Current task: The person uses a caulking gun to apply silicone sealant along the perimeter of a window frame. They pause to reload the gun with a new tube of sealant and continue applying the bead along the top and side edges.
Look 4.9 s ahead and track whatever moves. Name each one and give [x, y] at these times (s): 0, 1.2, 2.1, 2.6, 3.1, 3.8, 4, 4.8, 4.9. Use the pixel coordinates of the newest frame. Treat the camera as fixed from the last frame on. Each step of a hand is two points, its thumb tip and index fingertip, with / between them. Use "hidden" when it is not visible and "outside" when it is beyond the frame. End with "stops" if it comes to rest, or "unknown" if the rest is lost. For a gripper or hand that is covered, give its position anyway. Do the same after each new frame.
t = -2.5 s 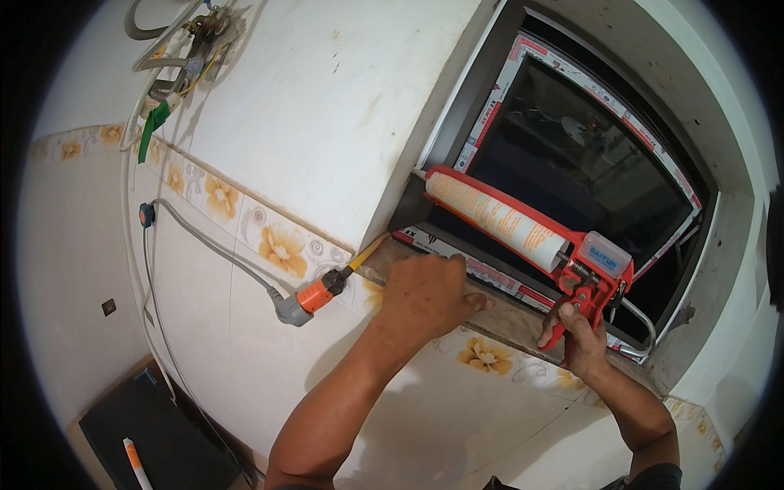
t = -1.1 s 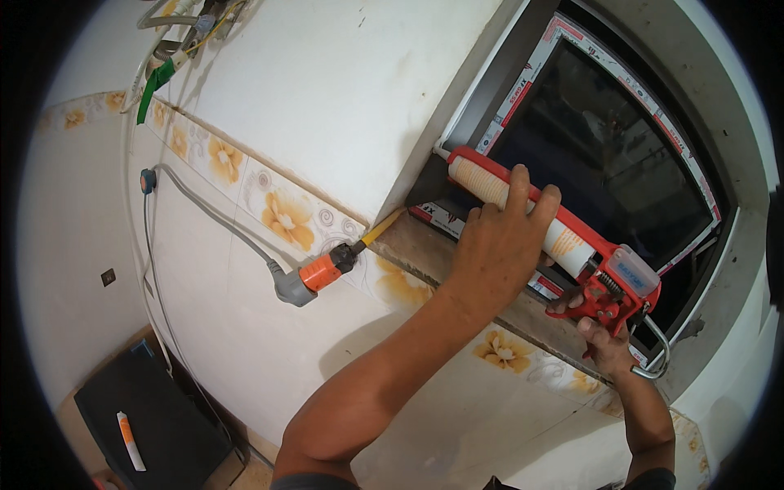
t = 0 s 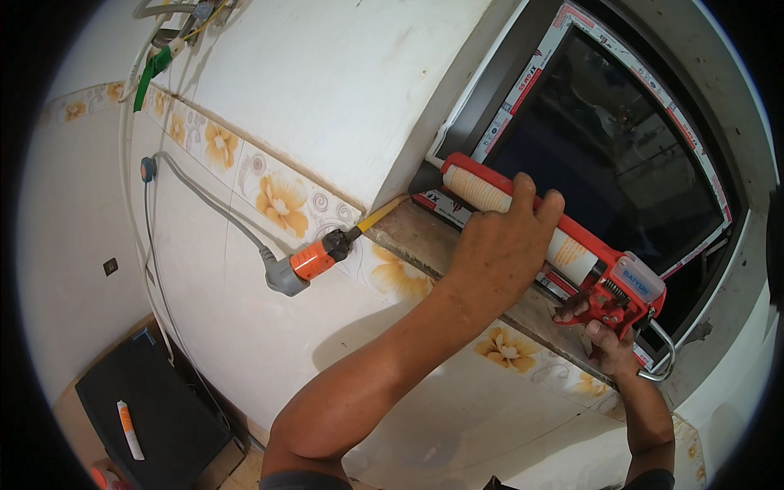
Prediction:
red caulking gun: [598, 267] [593, 262] [623, 276] [685, 350] [690, 362] hidden hidden hidden hidden
white and orange sealant tube: [521, 220] [528, 239] [577, 243] [657, 310] [671, 333] [757, 170] [731, 81] [656, 2] outside
white plastic nozzle: [435, 162] [418, 190] [537, 193] [588, 197] [628, 236] [694, 34] hidden hidden hidden
left hand: [530, 240]/[539, 197] [527, 260]/[527, 212] [561, 262]/[573, 223] [651, 344]/[630, 322] [701, 314]/[680, 313] [678, 293]/[662, 233] [521, 307]/[497, 257] [495, 355]/[473, 282] [493, 358]/[473, 282]
right hand: [589, 329]/[574, 312] [595, 321]/[579, 305] [668, 271]/[665, 231] [678, 399]/[679, 380] [683, 428]/[652, 411] [753, 310]/[760, 269] [763, 201]/[754, 174] [700, 59]/[693, 49] [698, 55]/[690, 43]

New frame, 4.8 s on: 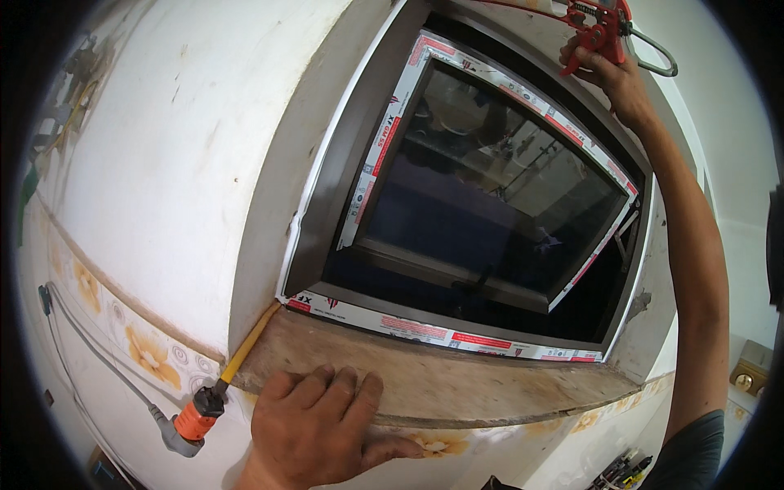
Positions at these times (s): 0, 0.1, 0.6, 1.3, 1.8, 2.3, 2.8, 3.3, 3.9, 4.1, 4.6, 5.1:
red caulking gun: [594, 18] [591, 14] [576, 14] [570, 20] [569, 26] [575, 34] [590, 45] [604, 58] [621, 70] [625, 72] [611, 73] [603, 70]
white and orange sealant tube: [527, 4] [522, 0] outside [511, 7] [512, 11] [520, 15] [534, 21] [544, 28] [561, 41] [565, 44] [557, 47] [544, 36]
left hand: [422, 449]/[370, 388] [422, 453]/[369, 388] [420, 455]/[373, 385] [420, 456]/[372, 386] [418, 455]/[373, 387] [419, 454]/[373, 387] [416, 455]/[373, 389] [411, 455]/[374, 388] [410, 456]/[373, 386] [410, 457]/[372, 385] [602, 212]/[509, 185] [579, 37]/[530, 26]
right hand: [582, 51]/[570, 42] [578, 47]/[567, 37] [565, 53]/[559, 45] [563, 54]/[556, 52] [564, 66]/[560, 67] [570, 72]/[569, 75] [588, 82]/[592, 86] [603, 91]/[606, 101] [618, 106]/[623, 119] [622, 108]/[630, 123] [616, 113]/[609, 116] [608, 112]/[604, 114]

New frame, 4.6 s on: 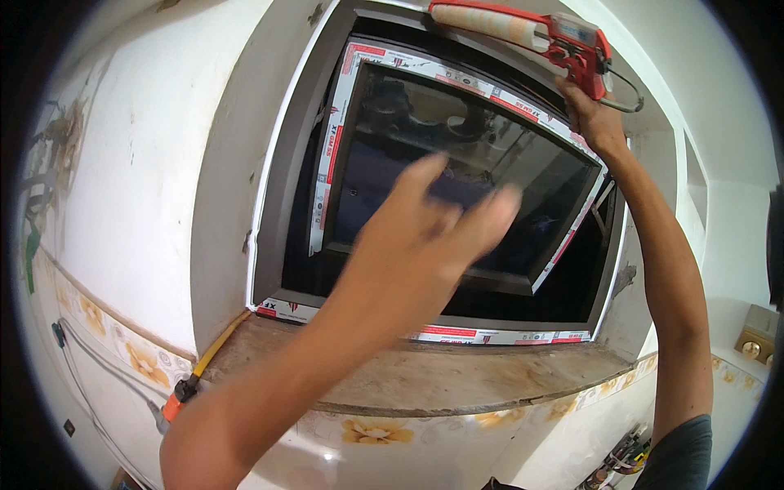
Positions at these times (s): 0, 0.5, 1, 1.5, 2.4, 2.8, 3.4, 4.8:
red caulking gun: [551, 39] [540, 37] [543, 35] [563, 45] [590, 68] [606, 81] [607, 88] [619, 106]
white and orange sealant tube: [488, 23] [468, 15] [467, 15] [488, 24] [521, 40] [540, 51] [542, 56] [561, 71]
left hand: [508, 195]/[432, 178] [507, 8]/[460, 7] [504, 7]/[488, 9] [535, 15]/[487, 15] [563, 34]/[506, 31] [582, 49]/[524, 42] [589, 62]/[535, 51] [603, 79]/[551, 64]
right hand: [561, 81]/[558, 85] [549, 81]/[548, 84] [553, 74]/[550, 83] [572, 86]/[570, 98] [596, 106]/[602, 125] [610, 119]/[613, 137] [611, 127]/[599, 130] [616, 144]/[613, 152]

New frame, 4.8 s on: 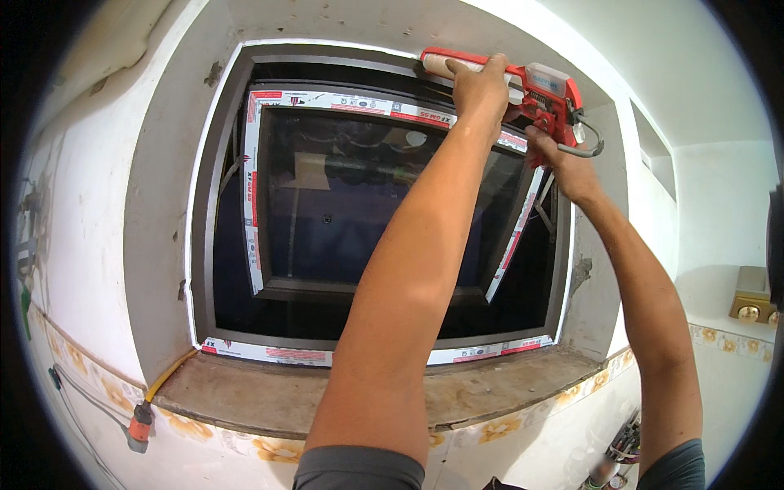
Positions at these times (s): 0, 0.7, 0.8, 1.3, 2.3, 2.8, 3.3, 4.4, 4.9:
red caulking gun: [527, 88] [554, 167] [569, 180] [699, 385] [699, 431] [670, 443] [626, 458] [459, 416] [359, 396]
white and orange sealant tube: [453, 69] [534, 120] [553, 129] [699, 319] [729, 370] [685, 399] [638, 428] [218, 400] [269, 482]
white plastic nozzle: hidden hidden hidden [687, 227] [713, 296] [718, 317] [671, 358] [180, 251] [319, 421]
left hand: [501, 63]/[450, 63] [520, 113]/[544, 118] [542, 125]/[560, 130] [722, 291]/[709, 287] outside [617, 468]/[620, 453] [643, 454]/[634, 448] [285, 461]/[218, 418] outside/[227, 482]
right hand: [528, 131]/[530, 141] [615, 157]/[588, 127] [627, 184]/[605, 152] [696, 449]/[685, 403] [664, 437]/[699, 430] [617, 473]/[667, 447] outside [510, 404]/[478, 397] [418, 370]/[386, 367]

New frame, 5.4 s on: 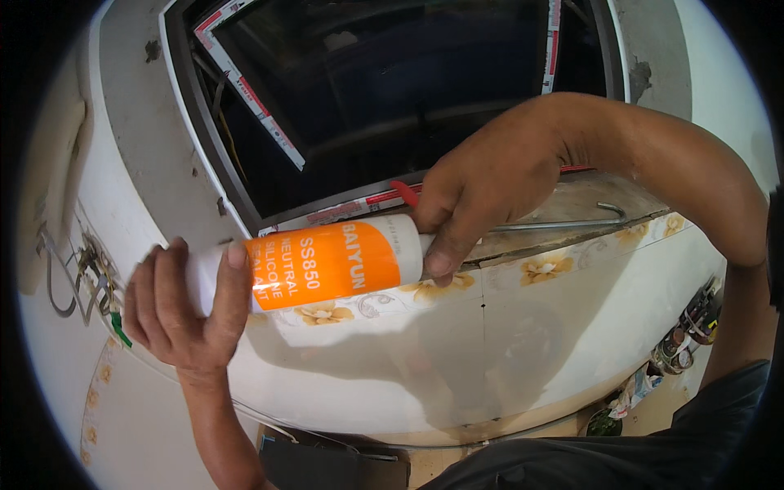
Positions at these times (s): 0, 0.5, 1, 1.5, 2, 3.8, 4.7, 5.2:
white and orange sealant tube: [306, 266] [346, 174] [488, 275] [467, 320] hidden hidden hidden hidden
white and orange sealant tube: hidden hidden hidden hidden hidden hidden outside [329, 489]
white plastic nozzle: [404, 246] [524, 166] [546, 133] [597, 123] [590, 196] hidden hidden [559, 168]
left hand: [228, 261]/[243, 247] [256, 173]/[327, 127] [437, 337]/[467, 294] [441, 397]/[431, 303] [336, 161]/[322, 134] [267, 475]/[273, 476] [319, 461]/[304, 467] [379, 401]/[358, 383]
right hand: [437, 286]/[452, 275] [501, 205]/[492, 192] [541, 113]/[544, 110] [579, 125]/[572, 95] [569, 209]/[569, 176] [544, 244]/[543, 241] [579, 176]/[573, 168] [550, 171]/[556, 160]

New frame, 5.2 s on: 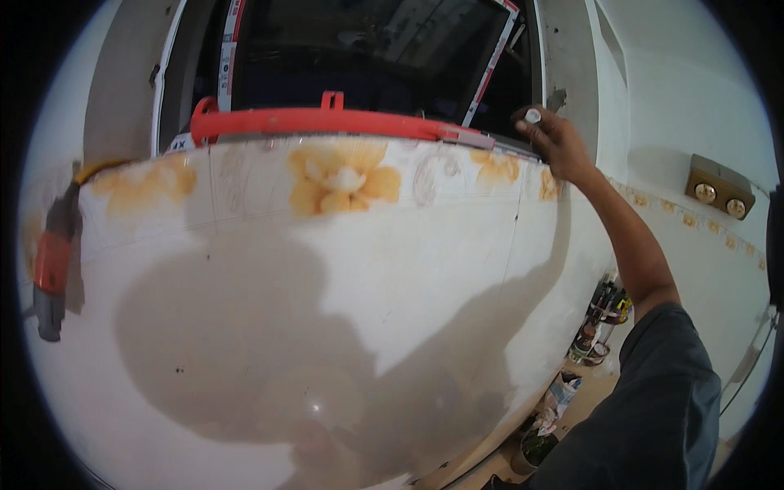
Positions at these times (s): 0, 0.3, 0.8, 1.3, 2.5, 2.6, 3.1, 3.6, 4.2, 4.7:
red caulking gun: [386, 125] [386, 125] [386, 125] [390, 148] [691, 224] [661, 278] [630, 388] [616, 396] [612, 391] [610, 420]
white and orange sealant tube: outside outside outside outside [599, 347] [634, 329] [624, 365] [614, 372] [594, 361] hidden
white plastic nozzle: [533, 118] [506, 134] [478, 147] hidden [494, 147] [494, 147] hidden hidden hidden hidden
left hand: [316, 471]/[270, 453] [370, 464]/[321, 447] outside/[361, 489] [428, 489]/[399, 485] [601, 369]/[607, 331] [629, 350]/[647, 306] [629, 382]/[632, 364] [620, 386]/[619, 374] [606, 371]/[602, 361] [605, 419]/[602, 411]
right hand: [521, 124]/[520, 123] [499, 149]/[502, 139] [478, 155]/[462, 143] [458, 163]/[378, 144] [680, 269]/[676, 259] [661, 314]/[656, 305] [621, 396]/[612, 402] [607, 399]/[598, 407] [622, 399]/[611, 409] [620, 427]/[609, 421]

